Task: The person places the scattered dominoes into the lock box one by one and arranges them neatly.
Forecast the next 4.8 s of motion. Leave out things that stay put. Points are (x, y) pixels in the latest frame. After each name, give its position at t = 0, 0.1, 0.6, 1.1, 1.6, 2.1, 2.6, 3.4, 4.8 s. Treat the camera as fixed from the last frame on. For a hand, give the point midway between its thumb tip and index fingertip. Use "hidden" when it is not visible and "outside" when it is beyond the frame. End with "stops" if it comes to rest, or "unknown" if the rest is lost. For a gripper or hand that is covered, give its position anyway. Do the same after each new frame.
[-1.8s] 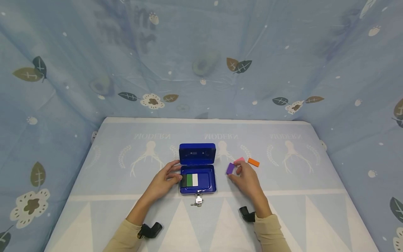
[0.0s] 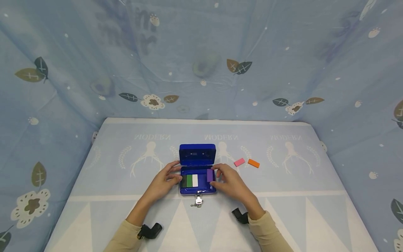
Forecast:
purple domino: (210, 175) (208, 176) (202, 177) (201, 179) stops
right hand: (209, 177) (208, 177) (202, 178) (200, 180) (200, 181) (199, 181) (206, 176) (225, 172) (239, 162)

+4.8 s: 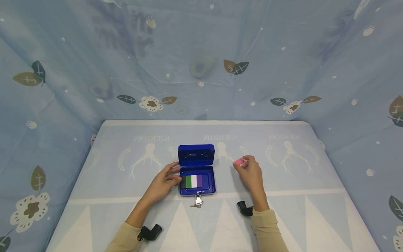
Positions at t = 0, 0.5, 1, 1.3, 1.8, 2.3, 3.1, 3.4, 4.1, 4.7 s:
pink domino: (239, 162) (238, 162) (238, 162) (237, 162) (234, 163) (231, 165) (223, 170) (219, 172) (210, 175) (205, 176)
right hand: (237, 161) (238, 163) (238, 163) (237, 163) (234, 164) (230, 167) (221, 171) (218, 173) (209, 177) (204, 178)

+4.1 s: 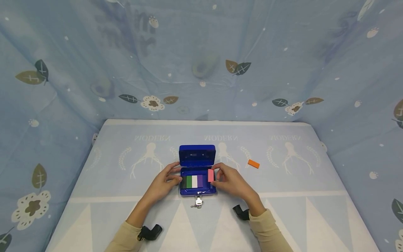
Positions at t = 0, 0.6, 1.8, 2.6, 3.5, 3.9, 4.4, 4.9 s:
right hand: (210, 177) (205, 178) (204, 181) (212, 177) (234, 170) (244, 167) (253, 164) (253, 164)

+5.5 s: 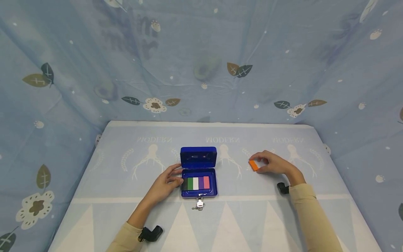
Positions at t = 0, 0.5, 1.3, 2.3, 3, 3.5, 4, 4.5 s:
orange domino: (254, 165) (250, 167) (242, 171) (231, 175) (222, 175) (216, 178) (211, 179) (210, 180)
right hand: (252, 166) (249, 167) (240, 172) (230, 176) (220, 177) (214, 179) (209, 181) (209, 181)

